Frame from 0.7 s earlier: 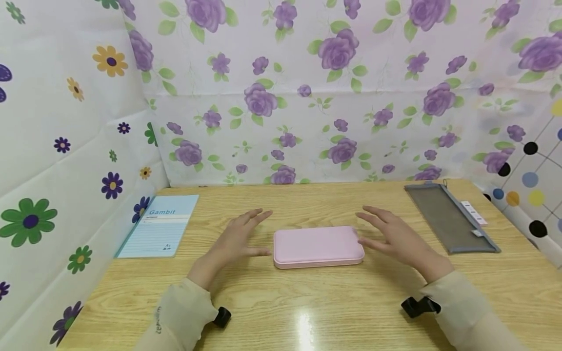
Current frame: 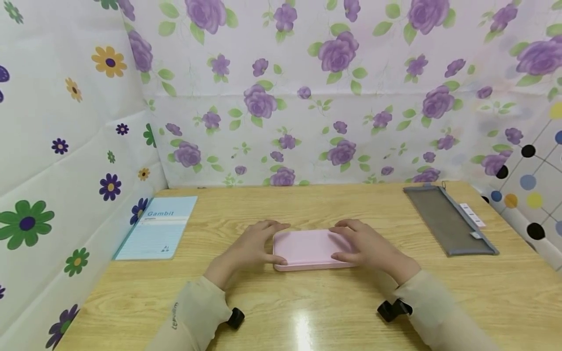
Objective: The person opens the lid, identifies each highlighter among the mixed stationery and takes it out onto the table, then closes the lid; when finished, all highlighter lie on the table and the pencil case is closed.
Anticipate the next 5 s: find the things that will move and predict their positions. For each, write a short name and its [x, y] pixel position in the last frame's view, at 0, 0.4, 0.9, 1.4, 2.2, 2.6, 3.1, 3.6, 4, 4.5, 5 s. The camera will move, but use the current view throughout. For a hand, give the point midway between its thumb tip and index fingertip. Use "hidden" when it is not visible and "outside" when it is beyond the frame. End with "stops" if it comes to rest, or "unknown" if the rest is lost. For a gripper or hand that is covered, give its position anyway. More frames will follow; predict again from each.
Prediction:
left hand: [286, 241] [289, 248] [287, 247] [287, 247] [286, 248] [286, 247] [287, 247] [286, 246] [284, 241] [274, 243] [276, 250]
right hand: [327, 241] [322, 248] [319, 246] [319, 246] [319, 246] [318, 245] [319, 242] [320, 240] [325, 237] [329, 227] [330, 214]

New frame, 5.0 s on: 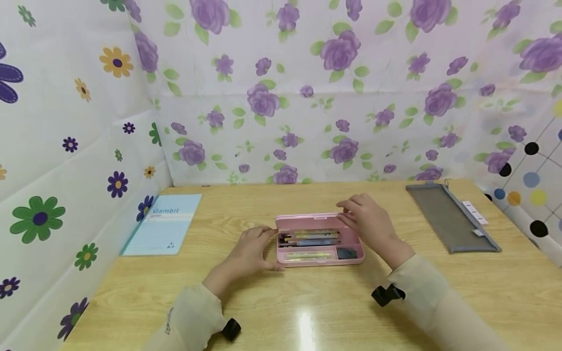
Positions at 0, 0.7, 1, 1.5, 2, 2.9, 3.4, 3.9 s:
right hand: [332, 212] [334, 207] [333, 204] [329, 195] [327, 201] [326, 210] [330, 204] [336, 208]

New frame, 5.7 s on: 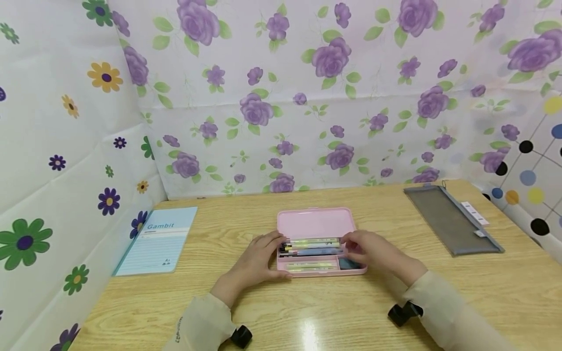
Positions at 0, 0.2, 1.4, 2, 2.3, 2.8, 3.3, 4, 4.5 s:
blue highlighter: [319, 252] [319, 252] [324, 253] [328, 247] [335, 239] [350, 235] [369, 236] [387, 239] [391, 245]
right hand: [339, 247] [338, 247] [339, 251] [345, 242] [353, 236] [370, 233] [387, 234] [404, 239] [407, 242]

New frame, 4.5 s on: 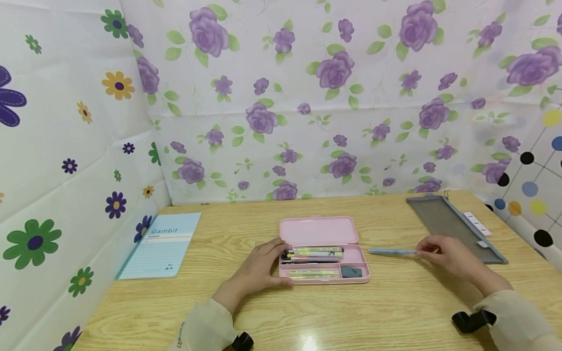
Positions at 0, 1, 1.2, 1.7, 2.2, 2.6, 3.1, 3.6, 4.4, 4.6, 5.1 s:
blue highlighter: [393, 253] [396, 255] [395, 256] [405, 257] stops
right hand: [410, 251] [410, 255] [410, 255] [410, 252] [404, 241] [389, 238] [365, 239] [347, 245] [335, 254] stops

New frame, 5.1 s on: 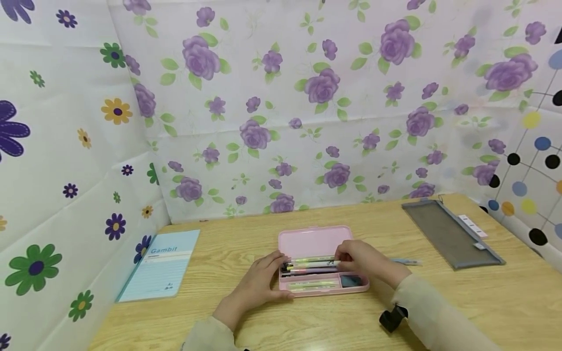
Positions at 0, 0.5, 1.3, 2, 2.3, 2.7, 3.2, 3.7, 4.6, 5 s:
white and pale yellow highlighter: [316, 264] [318, 259] [340, 249] [358, 247] [366, 248] [379, 252] [391, 259] [397, 263] [402, 267] [399, 268]
right hand: [331, 262] [335, 258] [353, 249] [372, 248] [379, 249] [391, 254] [404, 260] [410, 265] [413, 271] [413, 270]

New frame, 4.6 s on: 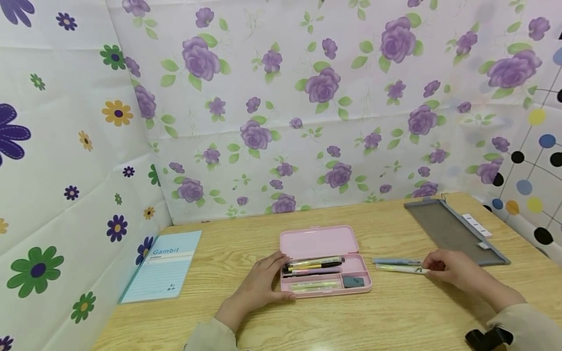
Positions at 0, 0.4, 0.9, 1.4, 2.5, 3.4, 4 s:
right hand: [416, 271] [415, 271] [415, 264] [406, 251] [360, 246] [333, 257] [329, 261]

